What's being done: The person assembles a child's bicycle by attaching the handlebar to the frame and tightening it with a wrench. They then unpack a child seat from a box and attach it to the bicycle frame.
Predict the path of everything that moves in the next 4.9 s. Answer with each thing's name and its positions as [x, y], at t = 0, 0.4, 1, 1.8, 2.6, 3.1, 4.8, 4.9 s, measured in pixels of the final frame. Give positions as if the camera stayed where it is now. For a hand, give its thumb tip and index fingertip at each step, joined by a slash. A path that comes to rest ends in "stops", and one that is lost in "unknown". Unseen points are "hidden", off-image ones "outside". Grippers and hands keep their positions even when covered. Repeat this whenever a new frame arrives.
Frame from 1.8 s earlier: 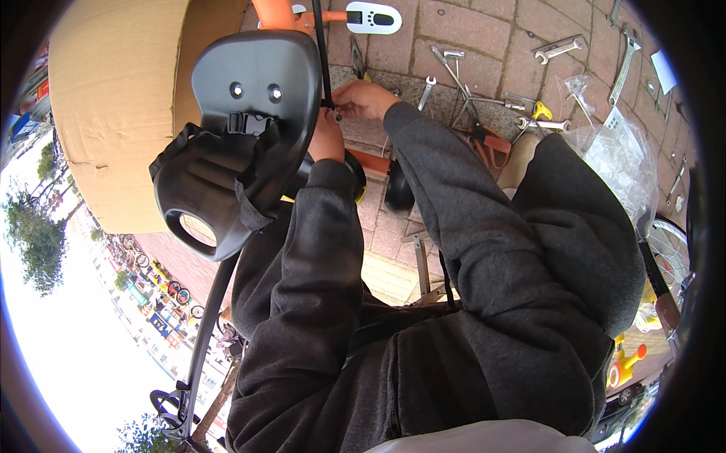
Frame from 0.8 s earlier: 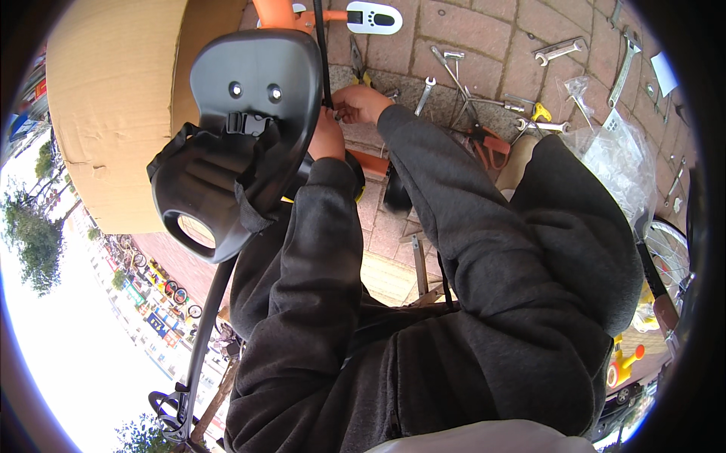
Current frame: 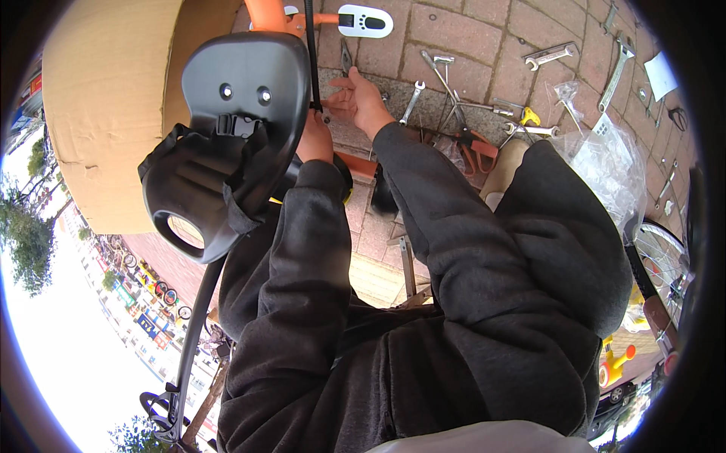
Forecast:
small silver wrench: [413, 101] [412, 101] [380, 91] hidden [326, 73] [328, 116] hidden hidden
right hand: [350, 71]/[333, 87] [412, 102]/[417, 102] [376, 94]/[382, 88] [320, 119]/[325, 120] [330, 74]/[326, 70] [319, 102]/[322, 106] [317, 122]/[326, 123] [320, 123]/[328, 125]

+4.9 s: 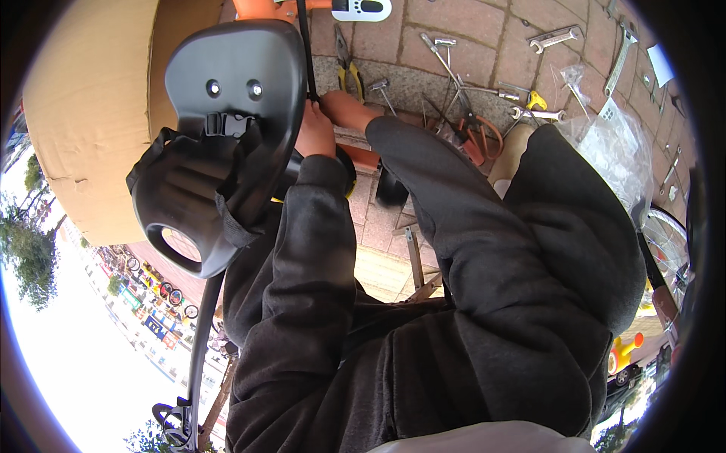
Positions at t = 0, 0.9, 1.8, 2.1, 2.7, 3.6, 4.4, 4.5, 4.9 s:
small silver wrench: hidden hidden hidden [356, 112] [347, 76] hidden hidden hidden hidden
left hand: [317, 103]/[311, 101] [319, 105]/[314, 100] [324, 106]/[319, 104] [322, 100]/[316, 98] [320, 102]/[315, 100] [324, 97]/[317, 93] [440, 272]/[393, 182] [464, 351]/[442, 312] [246, 225]/[194, 215]
right hand: [316, 114]/[325, 115] [309, 105]/[315, 117] [305, 107]/[308, 116] [349, 101]/[351, 114] [357, 69]/[346, 64] [335, 52]/[348, 60] [423, 159]/[364, 101] [435, 268]/[352, 185] [349, 235]/[325, 147]

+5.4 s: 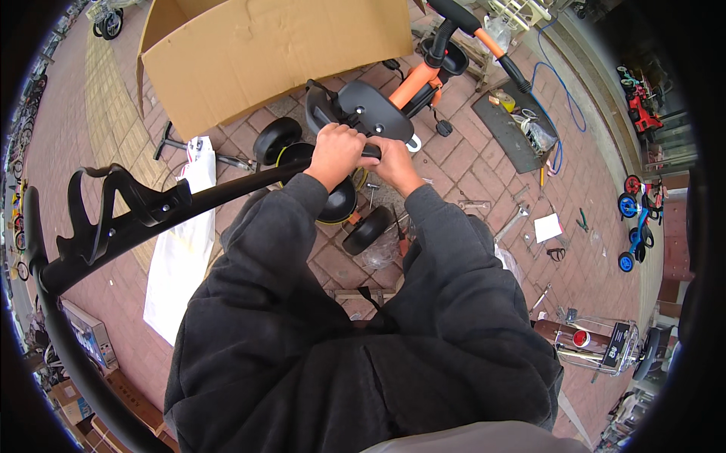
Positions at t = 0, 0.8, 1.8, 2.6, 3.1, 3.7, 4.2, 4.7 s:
orange and black tricycle with push handle: [370, 117] [366, 120] [362, 120] [363, 141] [363, 141] [368, 123] [364, 119] [359, 126]
left hand: [371, 162]/[356, 146] [322, 88]/[304, 77] [320, 106]/[317, 91] [419, 166]/[443, 150] [324, 291]/[327, 259] [206, 153]/[205, 152] [185, 161]/[199, 186] [191, 174]/[203, 195]
right hand: [365, 160]/[366, 143] [413, 128]/[422, 128] [394, 123]/[399, 129] [495, 285]/[485, 184] [458, 219]/[452, 202] [477, 161]/[484, 142] [458, 43]/[463, 32] [447, 62]/[456, 70]

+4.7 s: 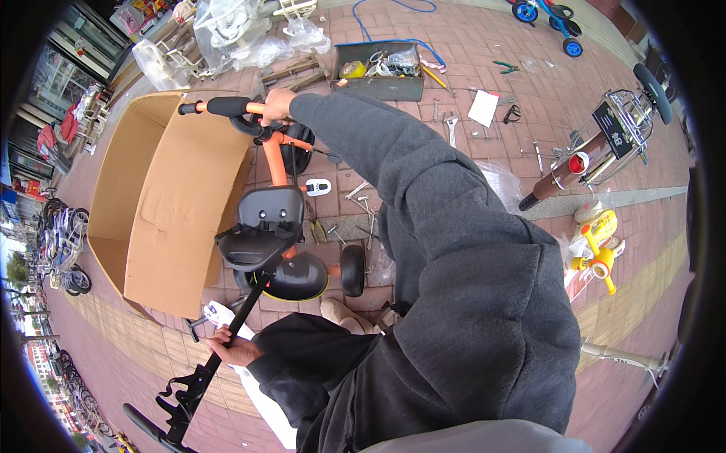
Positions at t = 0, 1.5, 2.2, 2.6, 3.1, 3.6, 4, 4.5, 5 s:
orange and black tricycle with push handle: [271, 216] [454, 99] [442, 109] [461, 90] [462, 90] [446, 92] [445, 97] [451, 94] [476, 75]
left hand: [206, 339]/[224, 343] [403, 113]/[397, 111] [263, 133]/[266, 125] [336, 110]/[356, 81] [333, 102]/[360, 75] [335, 110]/[361, 83] [337, 100]/[363, 78] [226, 119]/[302, 87] outside
right hand: [264, 126]/[275, 121] outside [498, 69]/[471, 64] [576, 151]/[553, 122] [534, 228]/[537, 181] [533, 226]/[539, 179] [537, 225]/[541, 180] [581, 325]/[574, 219] [644, 133]/[627, 94]

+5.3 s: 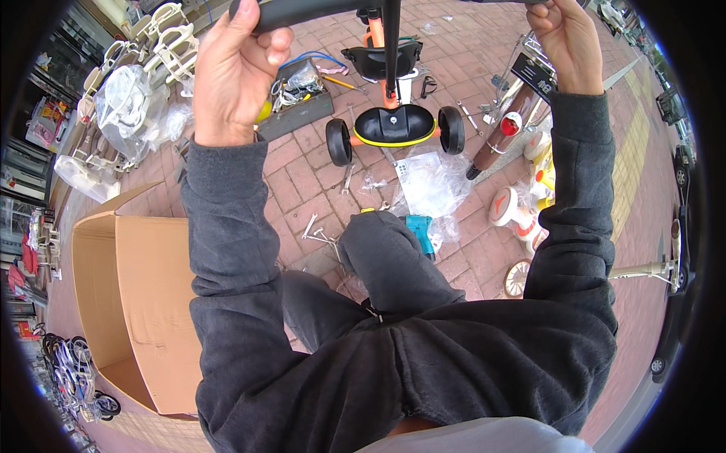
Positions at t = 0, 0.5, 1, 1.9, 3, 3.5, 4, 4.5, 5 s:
orange and black tricycle with push handle: [383, 59] [381, 18] [382, 6] [366, 5] stops
large open cardboard box: [134, 308] [134, 308] [134, 308] [150, 307] [197, 363] [214, 348] [208, 348] [215, 349] [208, 352]
plastic-wrapped grey handle piece: hidden hidden hidden hidden [207, 394] [203, 374] [211, 345] [284, 198] [292, 225]
left hand: [241, 5]/outside outside outside [157, 364]/[135, 369] [273, 350]/[273, 350] [224, 347]/[224, 356] [243, 321]/[240, 323] [312, 203]/[283, 189] [148, 379]/[138, 393]
right hand: outside outside outside [403, 149]/[398, 144] [268, 328]/[242, 340] [284, 305]/[274, 310] [297, 307]/[285, 311] [296, 317]/[280, 311] [305, 306]/[295, 308]

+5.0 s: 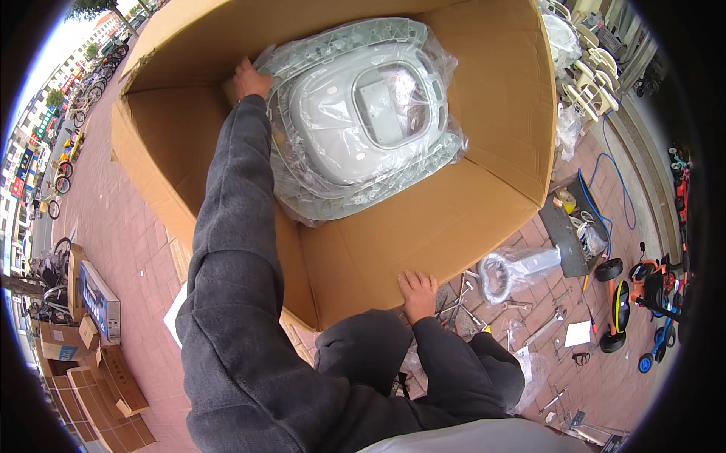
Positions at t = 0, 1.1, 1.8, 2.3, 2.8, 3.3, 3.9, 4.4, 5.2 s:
large open cardboard box: [335, 164] [337, 144] [310, 200] [338, 168] [340, 146] [335, 153] [344, 168] [328, 150] [347, 175]
plastic-wrapped pale green baby walker seat: [361, 116] [388, 123] [395, 223] [409, 216] [483, 232] [511, 324] [497, 336] [465, 321] [538, 277]
left hand: [272, 73]/[248, 58] [337, 61]/[351, 70] [468, 333]/[467, 327] [234, 192]/[196, 176] [212, 128]/[192, 112] [207, 132]/[191, 117] [199, 125]/[180, 116] [198, 116]/[182, 110] [214, 154]/[193, 146]
right hand: [407, 288]/[402, 276] [392, 278]/[388, 269] [482, 216]/[460, 218] [490, 217]/[480, 219] [670, 241]/[653, 260] [608, 357]/[600, 361] [578, 440]/[572, 441] outside [560, 363]/[558, 368]

